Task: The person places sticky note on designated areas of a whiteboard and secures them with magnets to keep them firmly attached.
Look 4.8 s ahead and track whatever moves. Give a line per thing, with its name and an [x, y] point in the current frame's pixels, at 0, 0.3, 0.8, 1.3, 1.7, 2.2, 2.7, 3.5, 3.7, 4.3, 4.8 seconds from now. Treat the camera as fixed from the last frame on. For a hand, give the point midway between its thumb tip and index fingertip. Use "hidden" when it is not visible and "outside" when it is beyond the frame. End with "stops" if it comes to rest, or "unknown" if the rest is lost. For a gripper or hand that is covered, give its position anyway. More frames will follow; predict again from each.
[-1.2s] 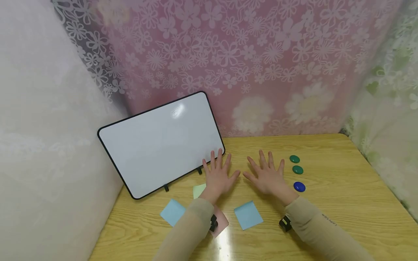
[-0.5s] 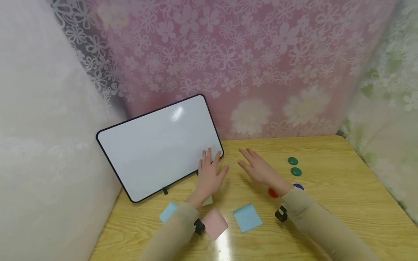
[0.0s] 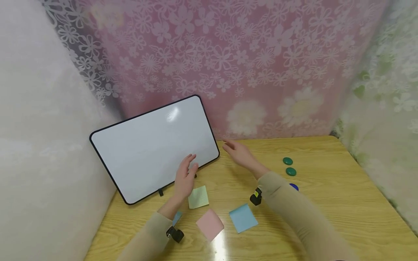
black-framed whiteboard: [158, 147] [158, 147] [158, 147] [158, 147] [159, 148] [160, 147] [160, 147] [161, 147] [162, 147] [167, 147] [174, 145]
left hand: [201, 159] [182, 159] [136, 162] [116, 173] [116, 179] [121, 180] [122, 181] [122, 180] [123, 180] [127, 176] [133, 173]
right hand: [227, 142] [224, 135] [221, 130] [216, 129] [216, 129] [216, 130] [217, 131] [219, 133] [219, 134] [226, 136] [232, 137]

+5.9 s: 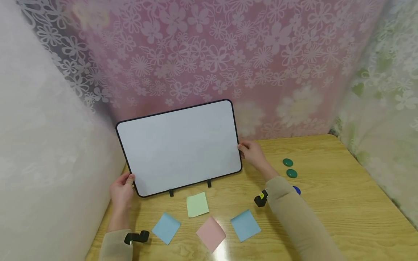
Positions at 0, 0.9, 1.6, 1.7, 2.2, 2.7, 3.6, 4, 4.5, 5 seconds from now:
black-framed whiteboard: [181, 147] [190, 144] [198, 141] [200, 141] [203, 141] stops
left hand: [137, 173] [147, 167] [154, 161] [155, 160] [158, 158] [157, 157] [156, 164] [161, 174] [164, 186] [170, 201]
right hand: [242, 144] [251, 145] [259, 146] [260, 146] [262, 147] [262, 147] [262, 159] [263, 169] [265, 181] [270, 192]

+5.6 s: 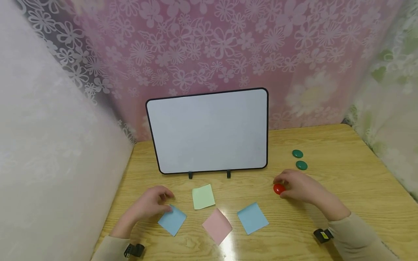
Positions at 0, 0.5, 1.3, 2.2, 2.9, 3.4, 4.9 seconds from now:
blue sticky note: [172, 220] [172, 220] [172, 220] [173, 220] [171, 215] [168, 209] [174, 189]
round red magnet: [279, 188] [279, 189] [278, 189] [279, 189] [278, 189] [276, 187] [261, 175]
left hand: [178, 203] [179, 206] [178, 208] [178, 208] [176, 200] [173, 195] [171, 180]
right hand: [280, 190] [281, 191] [281, 191] [281, 192] [279, 191] [278, 188] [264, 179]

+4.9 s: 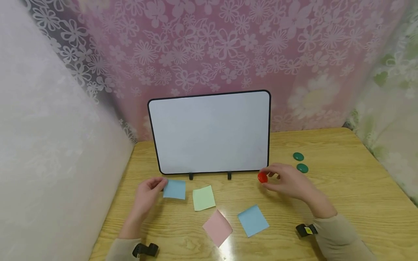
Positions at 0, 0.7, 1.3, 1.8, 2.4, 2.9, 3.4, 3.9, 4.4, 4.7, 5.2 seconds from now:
blue sticky note: [174, 190] [179, 181] [181, 181] [179, 181] [178, 180] [181, 174] [183, 166] [185, 163] [186, 152] [186, 146] [184, 140]
round red magnet: [263, 177] [253, 168] [254, 168] [255, 167] [250, 170] [240, 165] [230, 162] [223, 151] [213, 141] [205, 135] [195, 129]
left hand: [172, 180] [176, 172] [177, 172] [177, 172] [175, 171] [178, 165] [180, 158] [182, 155] [184, 144] [183, 138] [180, 132]
right hand: [266, 180] [256, 171] [257, 170] [258, 169] [252, 172] [243, 168] [234, 164] [227, 153] [216, 143] [209, 138] [199, 130]

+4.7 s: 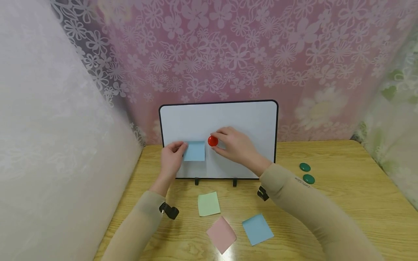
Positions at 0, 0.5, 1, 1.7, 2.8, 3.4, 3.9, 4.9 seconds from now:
blue sticky note: [194, 151] [192, 144] [191, 138] [186, 130] [185, 127] stops
round red magnet: [213, 141] [204, 134] [197, 128] [190, 122] [186, 117] stops
left hand: [191, 143] [189, 136] [188, 130] [184, 122] [183, 118] [181, 118] [181, 118] [177, 120]
right hand: [216, 143] [208, 136] [201, 130] [195, 122] [190, 116] [189, 116] [189, 116] [194, 120]

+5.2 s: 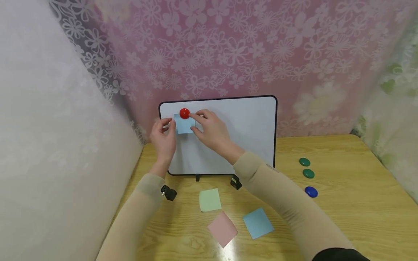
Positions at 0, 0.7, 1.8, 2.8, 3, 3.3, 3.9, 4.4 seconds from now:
left hand: [178, 120] [178, 127] [182, 140] [189, 150] [191, 153] [196, 159] [207, 172] [208, 179]
right hand: [195, 122] [204, 132] [213, 147] [223, 155] [227, 156] [234, 157] [244, 163] [260, 168]

